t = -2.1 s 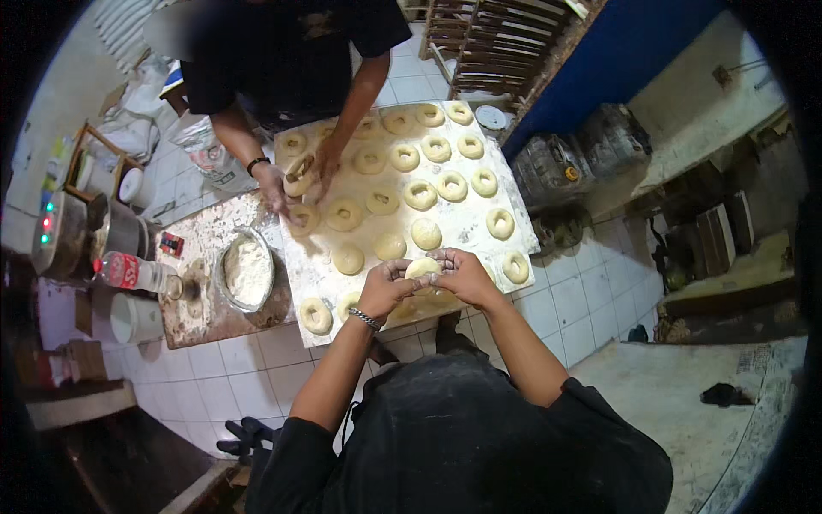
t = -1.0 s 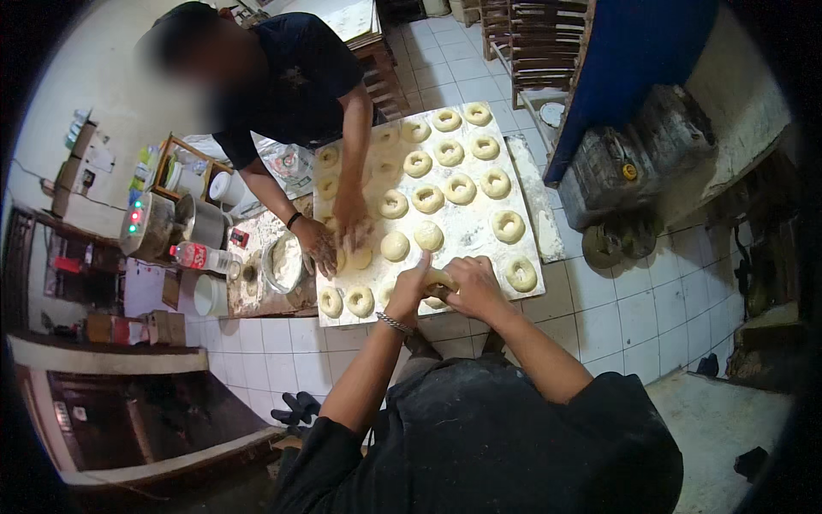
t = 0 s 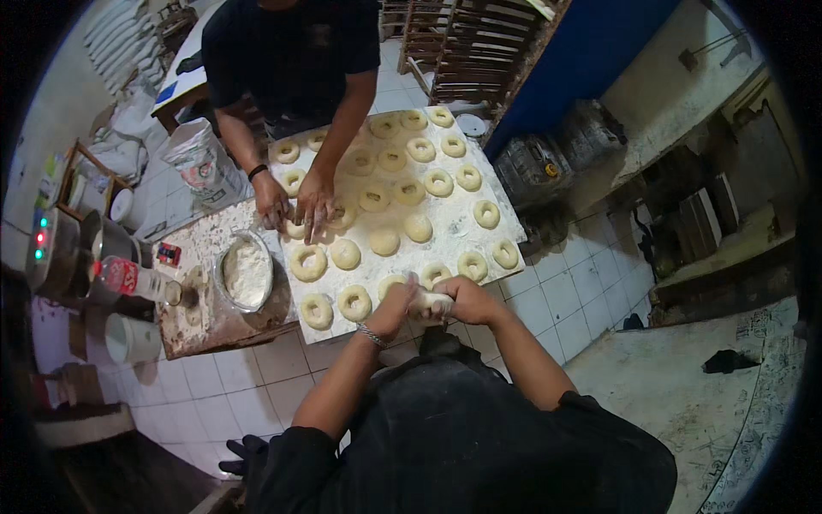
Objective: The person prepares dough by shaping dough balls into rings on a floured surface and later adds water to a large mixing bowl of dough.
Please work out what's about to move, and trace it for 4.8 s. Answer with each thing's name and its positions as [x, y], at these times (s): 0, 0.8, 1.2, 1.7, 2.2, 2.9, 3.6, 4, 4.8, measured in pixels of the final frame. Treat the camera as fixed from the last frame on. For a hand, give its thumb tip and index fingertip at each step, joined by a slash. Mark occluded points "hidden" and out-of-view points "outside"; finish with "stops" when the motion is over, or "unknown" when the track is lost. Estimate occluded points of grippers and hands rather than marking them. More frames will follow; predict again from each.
pale dough piece: [430, 305] [454, 229] [451, 224] [458, 223] stops
pale dough piece: [417, 227] [417, 227] [417, 227] [425, 228] [408, 275] [438, 260] [414, 264] [422, 269] [424, 241]
left hand: [411, 279]/[425, 302] [449, 239]/[437, 239] [426, 238]/[415, 231] [423, 230]/[414, 228] [400, 283]/[395, 274] [423, 237]/[438, 258] [411, 275]/[409, 282] [403, 261]/[407, 278] [423, 243]/[414, 242]
right hand: [432, 308]/[429, 310] [466, 224]/[464, 215] [454, 221]/[450, 207] [440, 230]/[443, 215] [408, 288]/[407, 268] [446, 268]/[445, 258] [423, 222]/[405, 248] [417, 271]/[414, 262] [438, 230]/[434, 226]

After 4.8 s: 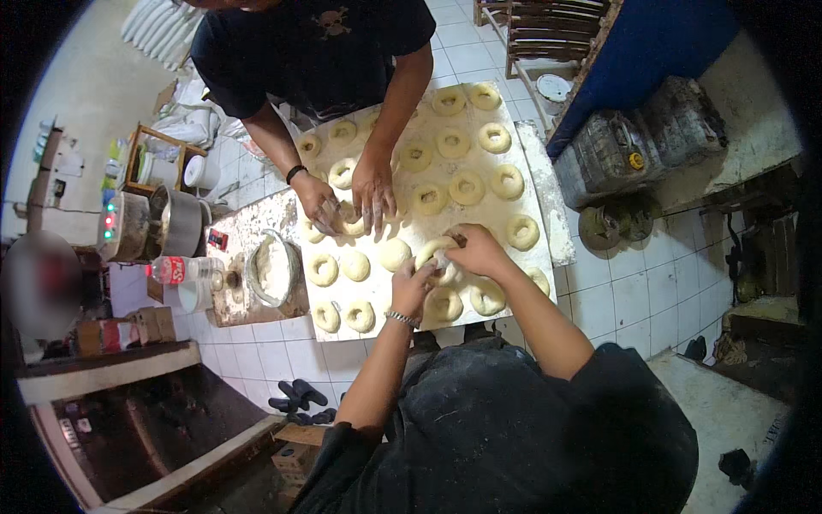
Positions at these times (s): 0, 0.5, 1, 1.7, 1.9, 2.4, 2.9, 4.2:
pale dough piece: [394, 254] [394, 254] [405, 285] [420, 322] [410, 334] [376, 337] [342, 342] [392, 266]
left hand: [431, 264]/[427, 257] [398, 275]/[391, 267] [393, 293]/[396, 282] [402, 338]/[400, 322] [388, 334]/[402, 333] [341, 313]/[371, 333] [313, 305]/[348, 330] [302, 332]/[307, 326]
right hand: [448, 252]/[447, 244] [445, 248]/[439, 234] [404, 297]/[414, 278] [414, 337]/[416, 321] [406, 347]/[411, 333] [368, 349]/[366, 344] [349, 345]/[350, 335] [389, 275]/[398, 258]

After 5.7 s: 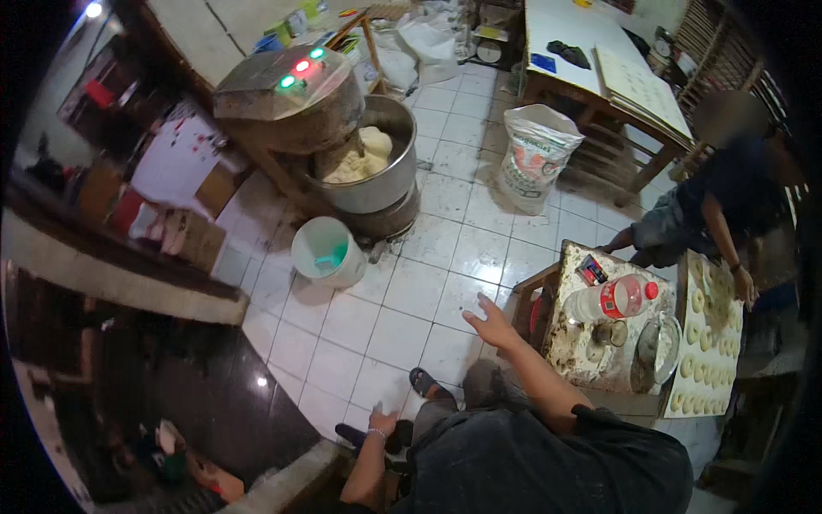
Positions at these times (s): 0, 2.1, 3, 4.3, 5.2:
dark grey cloth: [568, 54] [554, 62] [529, 30] [576, 74] hidden
left hand: [394, 411]/[379, 404] [545, 40]/[547, 49] [543, 24]/[546, 24] [494, 76]/[486, 76] [455, 257]/[456, 262]
right hand: [459, 313]/[469, 297] [545, 44]/[547, 55] [537, 19]/[537, 23] [567, 48]/[573, 56] [408, 129]/[394, 127]

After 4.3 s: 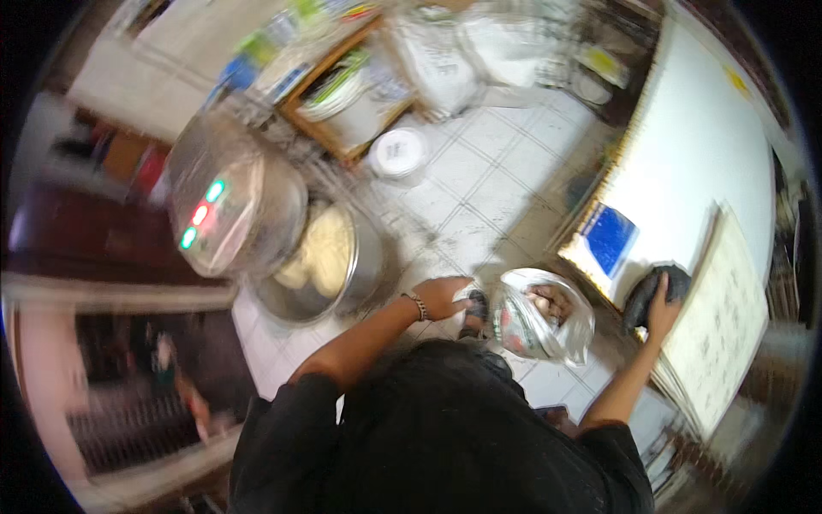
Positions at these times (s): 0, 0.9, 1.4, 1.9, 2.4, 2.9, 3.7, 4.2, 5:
left hand: [465, 305]/[467, 280] [348, 423]/[352, 421] [441, 438]/[449, 435] [377, 420]/[381, 419] [413, 419]/[419, 421] [397, 412]/[402, 413] [379, 429]/[385, 428] [349, 437]/[356, 439] [353, 437]/[360, 438]
right hand: [662, 276]/[666, 278] [332, 310]/[324, 291] [337, 293]/[323, 273] [335, 281]/[326, 266] [341, 288]/[333, 278] [378, 287]/[370, 273] [321, 293]/[328, 267] [324, 280]/[336, 266] [269, 313]/[273, 306]

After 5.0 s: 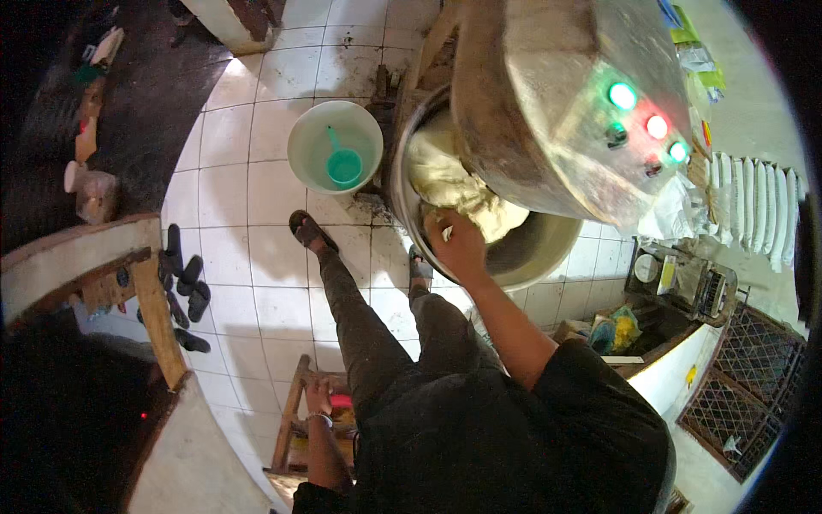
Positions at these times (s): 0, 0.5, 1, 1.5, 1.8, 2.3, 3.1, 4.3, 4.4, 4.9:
teal plastic water scoop: [344, 166] [344, 166] [342, 167] [347, 156] [474, 268] [528, 280] [551, 280] [563, 281] [569, 288] [556, 281]
left hand: [323, 380]/[321, 379] [219, 316]/[221, 317] [232, 312]/[234, 314] [220, 282]/[221, 279] [251, 289]/[250, 284] [273, 332]/[271, 329] [293, 348]/[292, 345] [287, 353]/[287, 350] [287, 352]/[287, 349] [284, 346]/[283, 342]
right hand: [429, 221]/[434, 212] [330, 185]/[339, 181] [346, 171]/[351, 169] [343, 184]/[360, 184] [489, 291]/[499, 278] [537, 284]/[543, 274] [556, 283]/[568, 263] [570, 286]/[585, 272] [574, 291]/[590, 277] [559, 277]/[573, 257]

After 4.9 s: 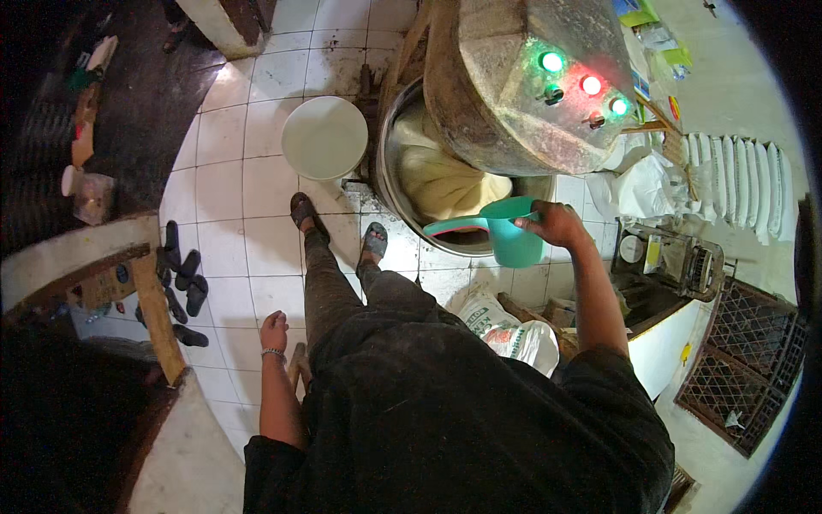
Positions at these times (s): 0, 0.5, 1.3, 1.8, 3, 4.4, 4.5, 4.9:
teal plastic water scoop: [514, 231] [531, 257] [521, 245] [527, 243] [328, 146] [343, 155] stops
left hand: [277, 314]/[276, 312] [280, 322]/[279, 322] [270, 323]/[269, 322] [267, 309]/[266, 307] [175, 199]/[177, 199] [294, 192]/[293, 188] [297, 203]/[296, 197] [250, 229]/[249, 228]
right hand: [514, 225]/[530, 212] [536, 259]/[552, 252] [519, 234]/[535, 225] [522, 232]/[537, 220] [309, 150]/[326, 158] [389, 352]/[380, 354] [393, 351]/[387, 355] [465, 271]/[462, 274]

